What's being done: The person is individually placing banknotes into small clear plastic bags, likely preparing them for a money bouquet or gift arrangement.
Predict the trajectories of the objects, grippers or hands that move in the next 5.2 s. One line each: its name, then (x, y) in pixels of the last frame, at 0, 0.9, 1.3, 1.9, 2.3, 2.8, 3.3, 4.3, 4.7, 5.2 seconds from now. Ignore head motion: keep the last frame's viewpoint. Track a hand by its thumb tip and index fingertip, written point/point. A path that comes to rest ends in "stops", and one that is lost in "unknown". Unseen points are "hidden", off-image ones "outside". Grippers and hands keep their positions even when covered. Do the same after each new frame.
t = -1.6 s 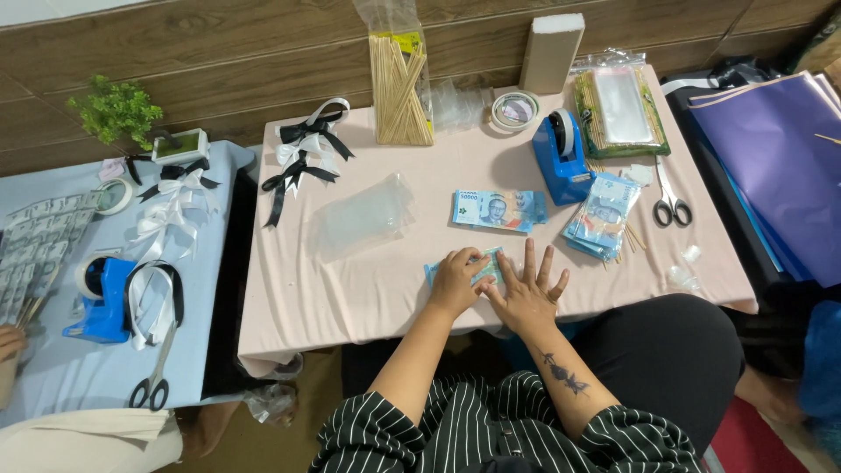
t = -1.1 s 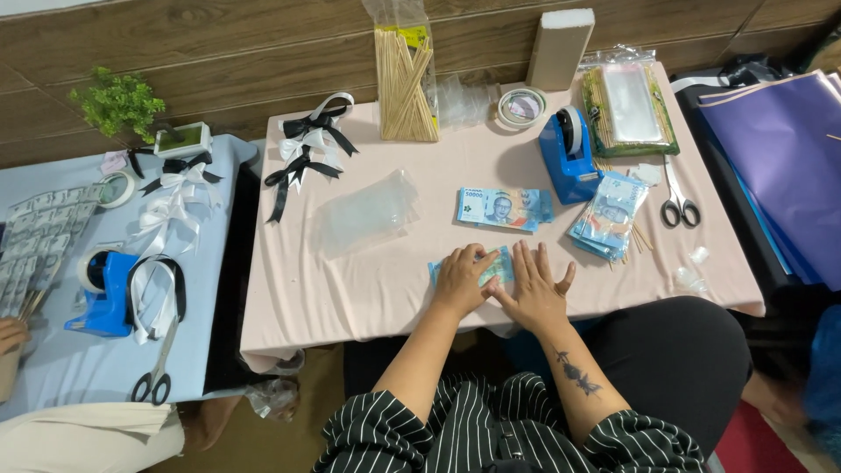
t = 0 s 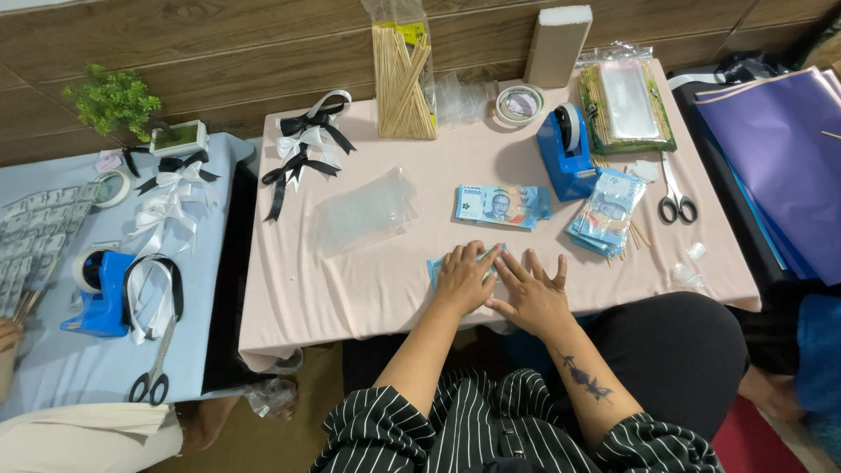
blue banknote in clear sleeve: (468, 269) (467, 271) (479, 268) (478, 267) (476, 268) (478, 266) (481, 266) (607, 203) stops
left hand: (493, 277)/(499, 248) (462, 292)/(458, 292) (452, 267)/(437, 239) (471, 300)/(463, 260) (473, 299)/(461, 260) (474, 299)/(461, 260) (473, 300)/(463, 261) (475, 298)/(461, 263) (383, 245)/(380, 218) (409, 246)/(408, 247)
right hand: (483, 305)/(497, 262) (497, 297)/(499, 267) (518, 265)/(530, 245) (463, 300)/(474, 255) (480, 283)/(502, 249) (498, 268)/(521, 258) (510, 264)/(521, 245) (587, 238)/(596, 224) (546, 245)/(553, 229) (518, 259)/(519, 252)

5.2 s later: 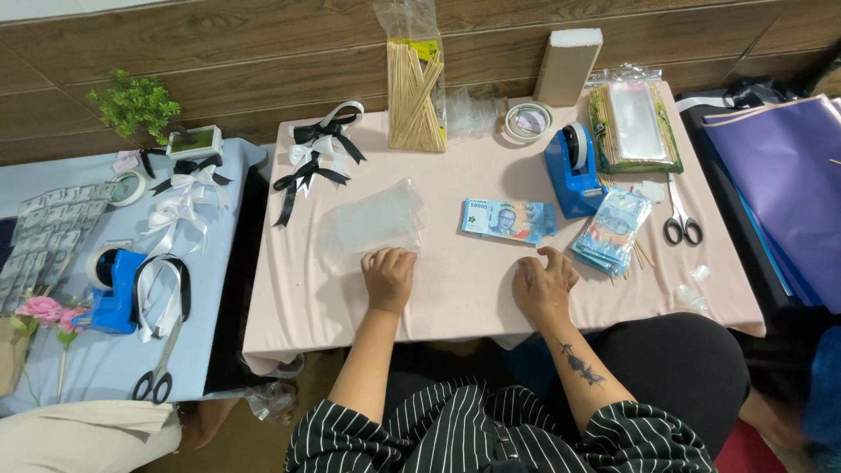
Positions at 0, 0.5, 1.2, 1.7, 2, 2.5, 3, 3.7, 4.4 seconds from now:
small clear plastic bag: (374, 231) (429, 272) (431, 271) (430, 282) (432, 280) (434, 283) (440, 286) (441, 293) (464, 299)
left hand: (414, 256)/(413, 258) (458, 280)/(454, 288) (458, 275)/(456, 254) (460, 280)/(454, 255) (462, 282)/(454, 257) (462, 274)/(459, 269) (473, 286)/(468, 275) (467, 290)/(468, 285) (443, 293)/(440, 287)
right hand: (521, 274)/(523, 267) (471, 270)/(478, 273) (476, 262)/(474, 264) (480, 266)/(478, 268) (479, 267)/(477, 268) (470, 274)/(470, 273) (472, 293)/(471, 275) (476, 292)/(478, 291) (507, 276)/(507, 277)

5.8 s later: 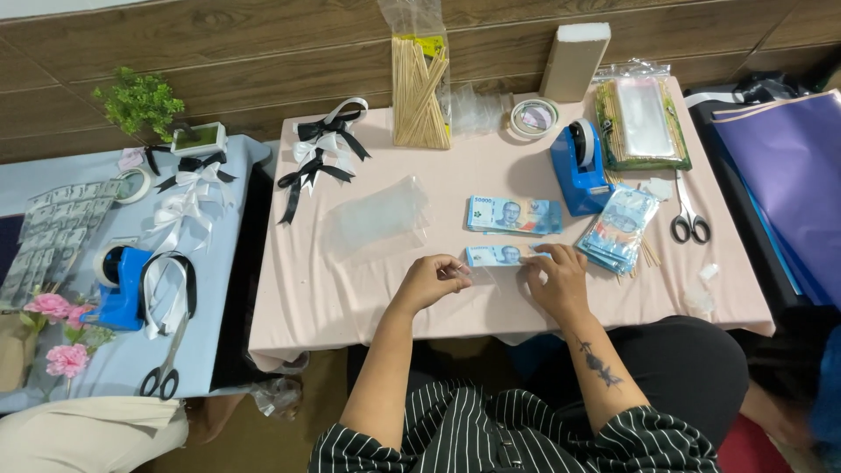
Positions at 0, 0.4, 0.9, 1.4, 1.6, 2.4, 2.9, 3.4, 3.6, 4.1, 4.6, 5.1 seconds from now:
small clear plastic bag: (440, 292) (442, 293) (442, 292) (440, 292) (441, 293) (435, 298) (436, 306) stops
blue 50000 banknote: (509, 256) (510, 267) (534, 265) (532, 258) (528, 257) (519, 281) (518, 282) (520, 287) (518, 286) stops
left hand: (469, 288)/(468, 273) (468, 291)/(469, 277) (471, 288)/(470, 277) (468, 285)/(468, 275) (468, 285)/(467, 275) (465, 294)/(467, 283) (465, 299)/(468, 286) (469, 306)/(474, 294) (468, 303)/(475, 292) stops
right hand: (533, 264)/(531, 263) (523, 279)/(552, 245) (548, 271)/(547, 262) (541, 269)/(543, 260) (537, 271)/(539, 262) (533, 286)/(532, 276) (530, 286)/(530, 279) (536, 290)/(534, 280) (537, 287)/(533, 275) (537, 287)/(531, 273) (533, 287)/(529, 275) (530, 284)/(526, 278)

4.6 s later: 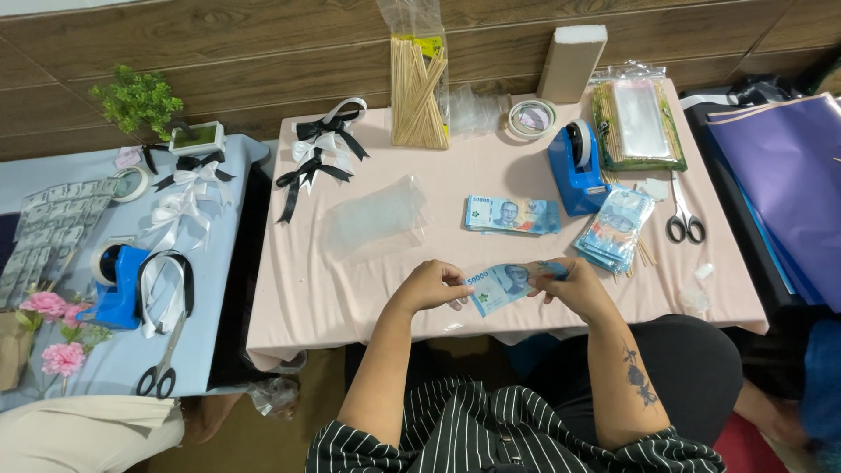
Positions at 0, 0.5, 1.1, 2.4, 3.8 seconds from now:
small clear plastic bag: (438, 307) (439, 307) (441, 305) (464, 298) (465, 289)
blue 50000 banknote: (514, 281) (512, 278) (508, 277) (477, 290) (468, 288)
left hand: (468, 295)/(470, 296) (469, 294)/(473, 291) (477, 298)/(478, 286) (477, 296)/(476, 279) (488, 291)/(484, 271)
right hand: (531, 284)/(527, 273) (528, 282)/(524, 275) (525, 284)/(522, 273) (496, 289)/(498, 277) (494, 280)/(496, 276)

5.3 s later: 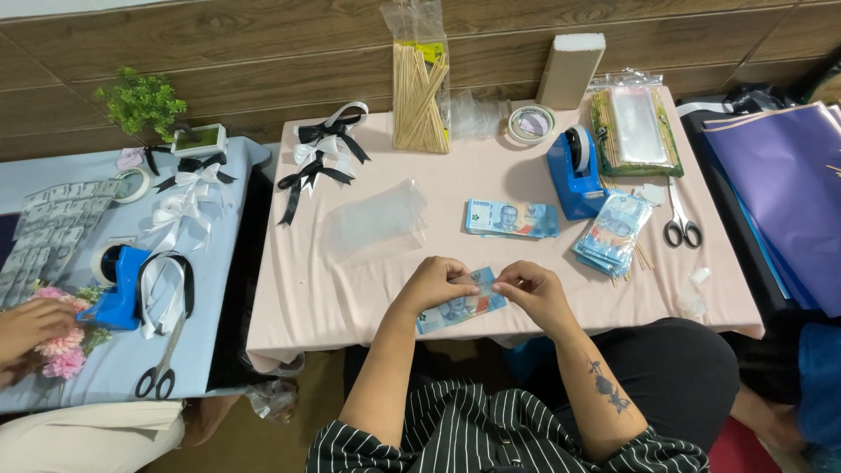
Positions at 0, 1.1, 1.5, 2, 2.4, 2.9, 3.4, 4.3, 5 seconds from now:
small clear plastic bag: (459, 302) (479, 262) (478, 262) (472, 262) (475, 278) (477, 287) stops
blue 50000 banknote: (459, 302) (479, 262) (478, 262) (472, 262) (475, 278) (477, 287) stops
left hand: (474, 294)/(473, 287) (449, 267)/(440, 254) (452, 266)/(441, 254) (448, 264)/(439, 253) (434, 280)/(442, 279) (448, 300)/(450, 294) (451, 301)/(449, 296) (494, 295)/(494, 272) (496, 293)/(509, 268)
right hand: (491, 286)/(496, 282) (523, 262)/(530, 259) (518, 266)/(530, 263) (518, 266)/(531, 256) (526, 285)/(521, 285) (540, 287)/(521, 285) (448, 314)/(463, 279) (507, 297)/(548, 258) (492, 310)/(516, 268)

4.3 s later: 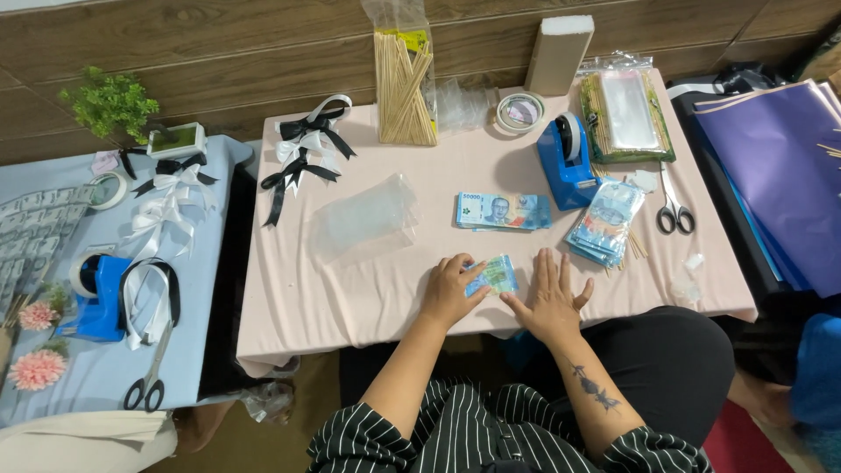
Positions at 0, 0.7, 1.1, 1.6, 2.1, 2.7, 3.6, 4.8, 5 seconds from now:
small clear plastic bag: (476, 279) (475, 280) (472, 280) (474, 278) (478, 284) (478, 281) (626, 187) (612, 214) (612, 214)
blue 50000 banknote: (476, 279) (475, 280) (472, 280) (474, 278) (478, 284) (478, 281) (626, 187) (612, 214) (612, 214)
left hand: (486, 289)/(485, 265) (488, 287)/(501, 261) (489, 287)/(494, 265) (487, 287)/(497, 262) (483, 309)/(479, 271) (461, 281)/(460, 278) (409, 265)/(409, 252) (375, 260)/(383, 250) (384, 262)/(395, 245)
right hand: (499, 291)/(540, 250) (484, 305)/(508, 260) (483, 312)/(499, 266) (494, 322)/(501, 295) (503, 303)/(500, 274) (503, 287)/(501, 286) (625, 215)/(639, 199) (523, 224)/(514, 218) (527, 221)/(519, 218)

